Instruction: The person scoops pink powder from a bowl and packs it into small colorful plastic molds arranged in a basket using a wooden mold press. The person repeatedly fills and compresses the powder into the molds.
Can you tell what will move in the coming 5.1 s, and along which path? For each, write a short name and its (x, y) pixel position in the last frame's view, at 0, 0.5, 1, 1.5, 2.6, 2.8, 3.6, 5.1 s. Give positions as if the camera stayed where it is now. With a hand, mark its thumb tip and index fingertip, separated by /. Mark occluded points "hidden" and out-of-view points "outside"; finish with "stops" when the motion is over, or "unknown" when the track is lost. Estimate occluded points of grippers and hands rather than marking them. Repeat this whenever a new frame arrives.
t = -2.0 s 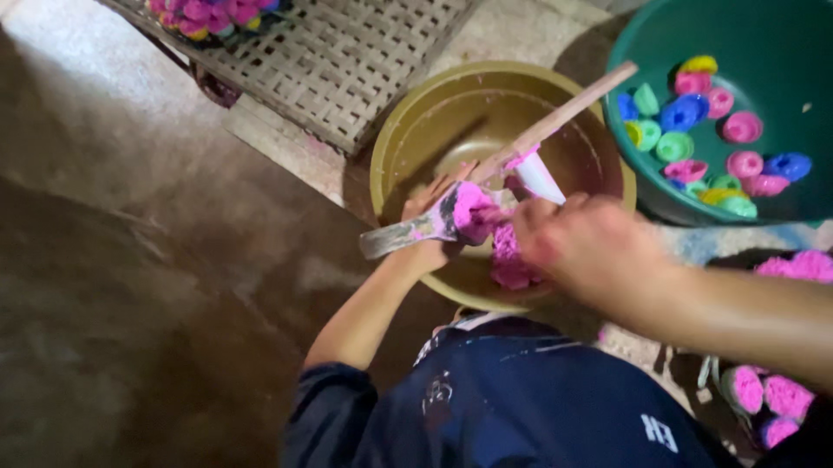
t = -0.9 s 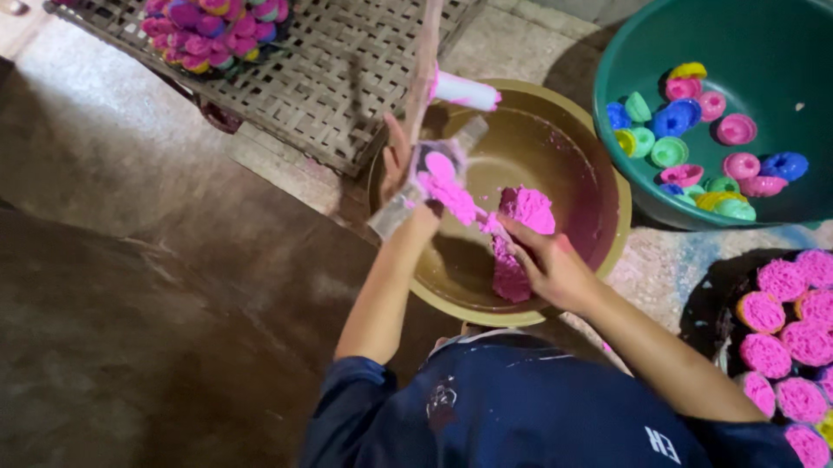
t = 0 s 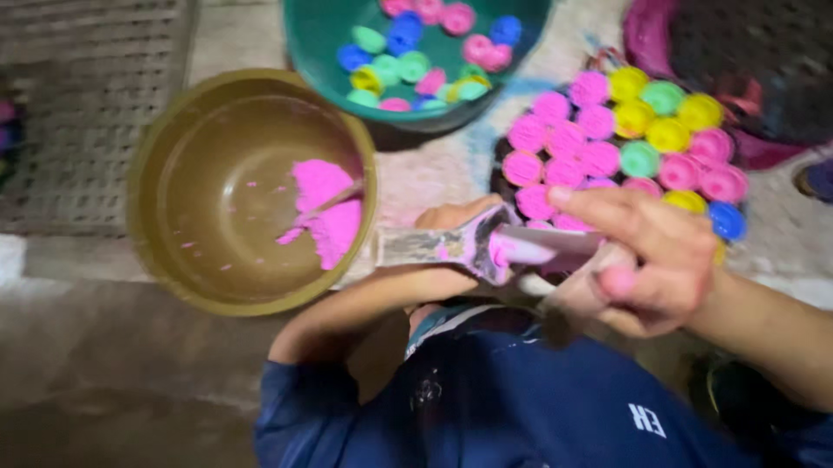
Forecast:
wooden mold press: (514, 250) (681, 162) (670, 168) (668, 159) (808, 229) (823, 236) (776, 236) (597, 166)
round basket of colorful molds: (614, 169) (614, 169) (614, 169) (614, 169) (592, 206) (584, 206) (604, 194) (610, 195)
left hand: (512, 271)/(505, 231) (636, 223)/(662, 168) (586, 80)/(607, 86) (588, 69)/(604, 79) (490, 247)/(478, 216) (484, 229)/(475, 197) (498, 151)/(506, 132) (493, 102)/(517, 113)
right hand: (593, 272)/(614, 206) (779, 215)/(682, 197) (725, 201)/(697, 240) (709, 198)/(693, 239) (821, 297)/(734, 242) outside/(759, 251) (808, 307)/(731, 280) (644, 184)/(639, 231)

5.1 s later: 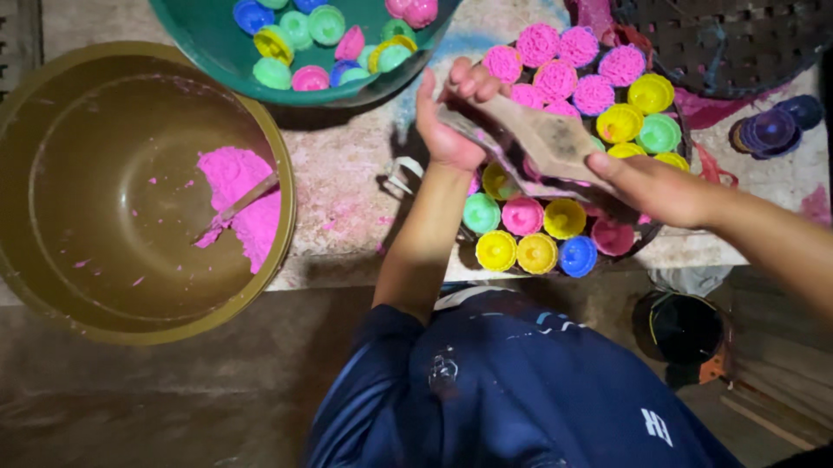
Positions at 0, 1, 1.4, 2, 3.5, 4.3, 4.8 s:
wooden mold press: (547, 143) (527, 132) (530, 129) (553, 129) outside (28, 348) (1, 357)
left hand: (423, 73)/(453, 86) (423, 60)/(444, 78) (428, 55)/(448, 73) (470, 100)/(504, 109) outside (61, 331)/outside (30, 334)/outside
right hand: (597, 160)/(592, 206) (572, 155)/(580, 185) (578, 148)/(588, 179) (600, 152)/(599, 181) (181, 410)/(151, 396) (186, 205)/(191, 197) (230, 264)/(234, 255)

